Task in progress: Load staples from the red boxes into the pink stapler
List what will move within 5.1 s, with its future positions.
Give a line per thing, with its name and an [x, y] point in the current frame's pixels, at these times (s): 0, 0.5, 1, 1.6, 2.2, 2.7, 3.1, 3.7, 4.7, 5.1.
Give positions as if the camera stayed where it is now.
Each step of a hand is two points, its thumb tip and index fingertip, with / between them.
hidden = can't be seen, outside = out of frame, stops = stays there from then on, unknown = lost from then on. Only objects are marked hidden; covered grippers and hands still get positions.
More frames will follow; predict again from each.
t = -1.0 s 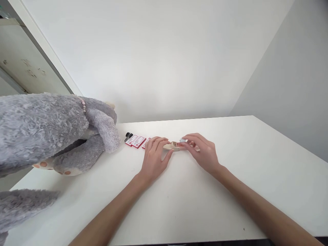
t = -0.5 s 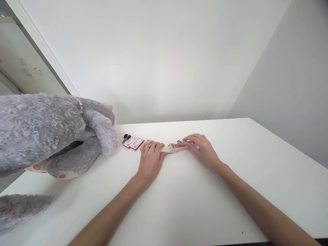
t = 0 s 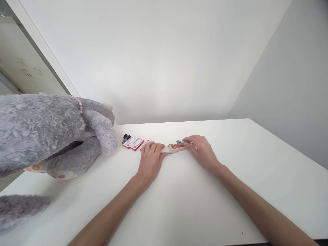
pink stapler: [175, 148] [175, 149] [175, 149] [175, 149] [177, 148] [178, 148] [177, 147] [181, 149] [181, 154] [180, 155]
left hand: [165, 153]/[165, 148] [166, 153]/[166, 149] [165, 153]/[166, 149] [166, 154]/[167, 150] [166, 155]/[167, 151] [167, 156]/[167, 150] [167, 156]/[166, 148] [171, 159]/[169, 149] [178, 168]/[176, 157] [178, 170]/[176, 158]
right hand: [187, 143]/[184, 143] [186, 143]/[183, 145] [186, 145]/[182, 146] [185, 146]/[181, 147] [192, 139]/[188, 138] [193, 135]/[191, 136] [195, 132]/[193, 128] [191, 136]/[186, 131] [181, 151]/[177, 148] [179, 153]/[176, 150]

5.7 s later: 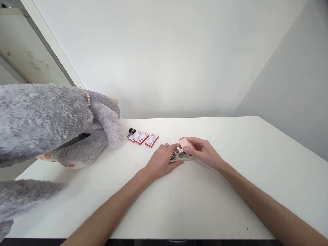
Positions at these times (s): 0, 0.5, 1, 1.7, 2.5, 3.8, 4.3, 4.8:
pink stapler: [184, 150] [185, 150] [184, 150] [184, 150] [185, 149] [187, 145] [187, 143] [189, 143]
red and white staple box: [152, 140] [152, 140] [152, 140] [152, 140] [152, 140] [150, 140] [154, 138] [175, 145]
left hand: [183, 163]/[181, 152] [182, 160]/[181, 155] [182, 157]/[181, 156] [179, 153]/[179, 154] [178, 151]/[177, 153] [169, 150]/[168, 139] [169, 150]/[166, 138] [176, 156]/[179, 144]
right hand: [184, 148]/[179, 144] [184, 149]/[179, 144] [184, 149]/[179, 144] [183, 149]/[180, 145] [182, 151]/[177, 145] [184, 143]/[182, 141] [186, 143]/[185, 130] [188, 139]/[191, 127]

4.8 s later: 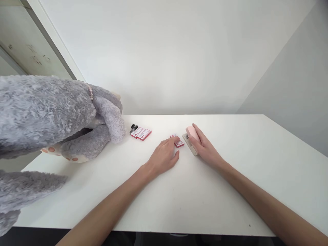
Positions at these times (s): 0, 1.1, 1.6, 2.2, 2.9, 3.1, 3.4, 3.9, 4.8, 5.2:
red and white staple box: [178, 141] [183, 146] [183, 146] [183, 146] [183, 146] [183, 146] [183, 146] [183, 149] hidden hidden
red and white staple box: [144, 134] [145, 131] [162, 137] [166, 142] [166, 139] [168, 138] [179, 142] [177, 141] [179, 148] [180, 148]
red and white staple box: [136, 133] [138, 134] [153, 136] [158, 140] [163, 145] [164, 145] [171, 146] [170, 146] [169, 150] [170, 145]
left hand: [178, 152]/[181, 140] [163, 141]/[157, 130] [166, 142]/[162, 130] [169, 143]/[168, 133] [170, 142]/[163, 132] [172, 142]/[165, 131] [182, 150]/[175, 135] [181, 147]/[172, 133] [182, 158]/[177, 134] [184, 158]/[177, 130]
right hand: [191, 135]/[194, 123] [197, 131]/[194, 127] [198, 131]/[194, 127] [198, 130]/[193, 128] [197, 131]/[193, 128] [196, 132]/[192, 129] [195, 131]/[190, 129] [195, 133]/[188, 131] [192, 134]/[187, 131] [191, 134]/[186, 132]

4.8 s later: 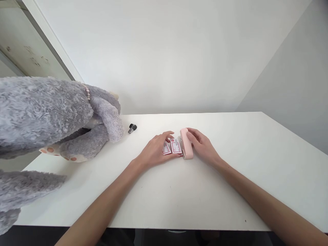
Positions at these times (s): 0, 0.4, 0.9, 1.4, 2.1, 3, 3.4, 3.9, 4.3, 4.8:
red and white staple box: [167, 148] [166, 144] [176, 148] [177, 148] stops
black binder clips: [132, 128] [132, 128] [132, 128] [132, 128] [132, 128] [132, 128] [133, 127] [144, 127] [161, 132] [172, 137]
left hand: [179, 156]/[175, 133] [181, 156]/[173, 129] [191, 165]/[181, 131] [173, 144]/[171, 141] [181, 157]/[178, 142] [157, 133]/[152, 125] [146, 133]/[136, 123] [146, 137]/[142, 119] [156, 145]/[160, 122] [160, 144]/[165, 126]

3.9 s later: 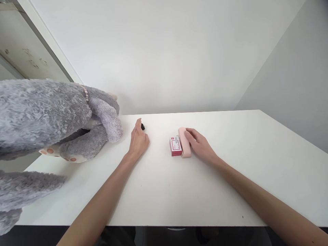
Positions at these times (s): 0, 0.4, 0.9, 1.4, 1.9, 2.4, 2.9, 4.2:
pink stapler: [184, 142] [184, 142] [184, 142] [184, 142] [184, 142] [184, 142] [185, 142] [245, 136]
black binder clips: [142, 127] [160, 132] [171, 136] [171, 137] [171, 138] [172, 138] [174, 138] [229, 132]
left hand: [144, 136]/[140, 119] [155, 144]/[158, 121] [159, 143]/[163, 126] [162, 147]/[167, 129] [157, 142]/[162, 128] [144, 133]/[143, 125] [147, 133]/[145, 126] [147, 131]/[145, 126]
right hand: [186, 132]/[182, 131] [186, 131]/[182, 131] [186, 132]/[182, 131] [186, 132]/[183, 131] [187, 132]/[184, 130] [159, 145]/[156, 143] [161, 158]/[158, 149] [220, 142]/[212, 142]

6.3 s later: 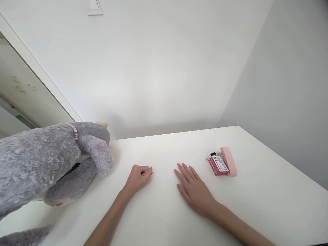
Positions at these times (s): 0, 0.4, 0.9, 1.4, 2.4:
left hand: [151, 169]/[140, 173] [152, 168]/[140, 172] [148, 172]/[139, 173] [149, 177]/[141, 176] [149, 178]/[141, 176]
right hand: [179, 186]/[173, 170] [179, 185]/[174, 170] [180, 190]/[174, 173] [184, 198]/[177, 178] [250, 170]/[253, 171]

